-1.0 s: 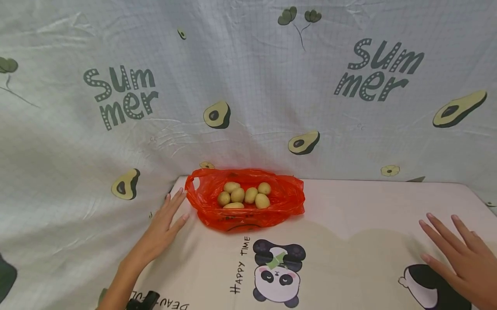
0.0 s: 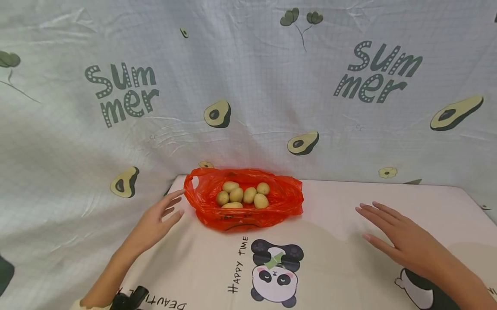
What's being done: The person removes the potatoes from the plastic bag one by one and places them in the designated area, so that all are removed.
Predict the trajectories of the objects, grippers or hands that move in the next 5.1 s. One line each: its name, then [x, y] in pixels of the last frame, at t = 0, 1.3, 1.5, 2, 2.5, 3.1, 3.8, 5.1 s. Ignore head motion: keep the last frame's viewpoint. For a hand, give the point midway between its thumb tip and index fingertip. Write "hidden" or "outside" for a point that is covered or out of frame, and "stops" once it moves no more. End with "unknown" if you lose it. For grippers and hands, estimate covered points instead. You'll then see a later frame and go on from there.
left hand: [182, 202] [199, 194] [200, 196] [201, 195] [204, 198] [204, 199] [205, 200] [213, 206]
right hand: [357, 224] [307, 208] [300, 205] [278, 200] [269, 188] [250, 186] [249, 187] [259, 190]

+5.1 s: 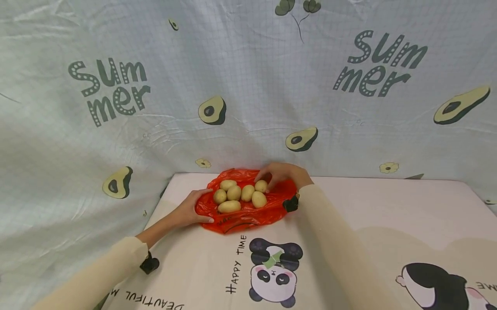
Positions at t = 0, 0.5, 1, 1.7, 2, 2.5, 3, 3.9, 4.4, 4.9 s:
small yellow potato: [262, 186] [263, 184] [268, 185] [282, 185] [292, 187] [308, 192] [322, 191] [343, 192] [348, 192] [354, 189]
right hand: [257, 188] [259, 187] [263, 187] [276, 190] [286, 192] [301, 195] [315, 195] [336, 194] [341, 195] [345, 191]

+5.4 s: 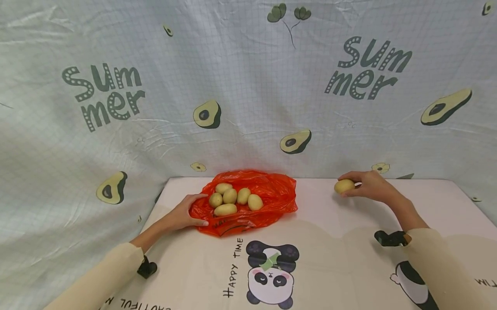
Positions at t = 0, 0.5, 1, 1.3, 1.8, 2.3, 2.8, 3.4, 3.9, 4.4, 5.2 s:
small yellow potato: [345, 186] [342, 185] [341, 187] [340, 186] [335, 183] stops
right hand: [337, 188] [335, 186] [333, 188] [332, 188] [327, 185] [326, 183] [323, 178] [304, 184] [286, 187] [270, 189] [250, 187]

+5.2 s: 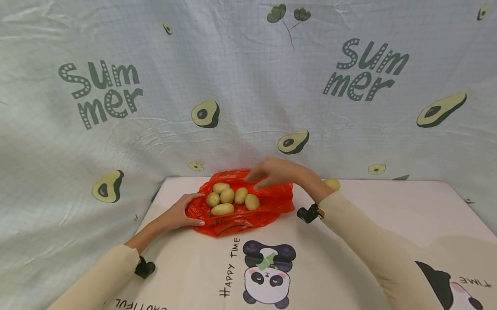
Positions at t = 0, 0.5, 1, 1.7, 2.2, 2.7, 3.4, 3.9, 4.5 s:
small yellow potato: [252, 201] [252, 201] [252, 201] [252, 201] [253, 203] [252, 200] [257, 188] [260, 184] [267, 184]
right hand: [247, 186] [246, 186] [246, 190] [245, 199] [246, 204] [245, 202] [251, 191] [254, 189] [260, 189]

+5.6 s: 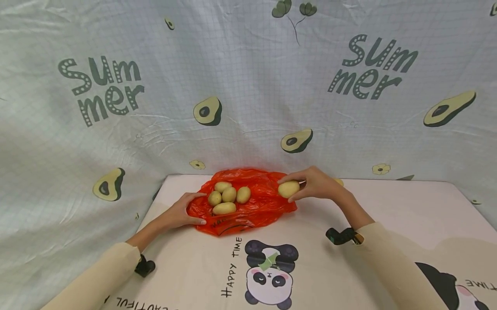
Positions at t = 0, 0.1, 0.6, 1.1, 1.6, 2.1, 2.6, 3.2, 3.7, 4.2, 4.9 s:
small yellow potato: [289, 189] [290, 189] [297, 189] [304, 189] [311, 188] [318, 187] [325, 187] [342, 189] [352, 190] [353, 188] [358, 182]
right hand: [280, 193] [282, 193] [289, 193] [295, 193] [302, 191] [309, 190] [316, 191] [333, 192] [342, 193] [343, 190] [352, 183]

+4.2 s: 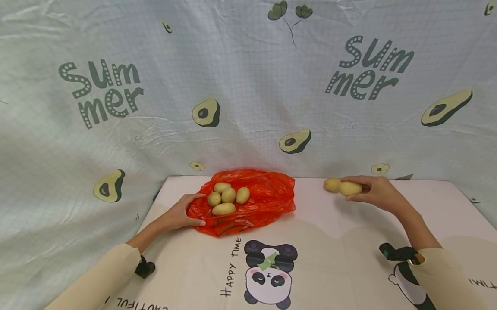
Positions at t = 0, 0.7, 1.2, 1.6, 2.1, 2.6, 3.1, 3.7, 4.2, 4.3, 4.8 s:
right hand: [341, 191] [350, 183] [350, 182] [351, 181] [349, 184] [349, 184] [349, 185] [347, 186] stops

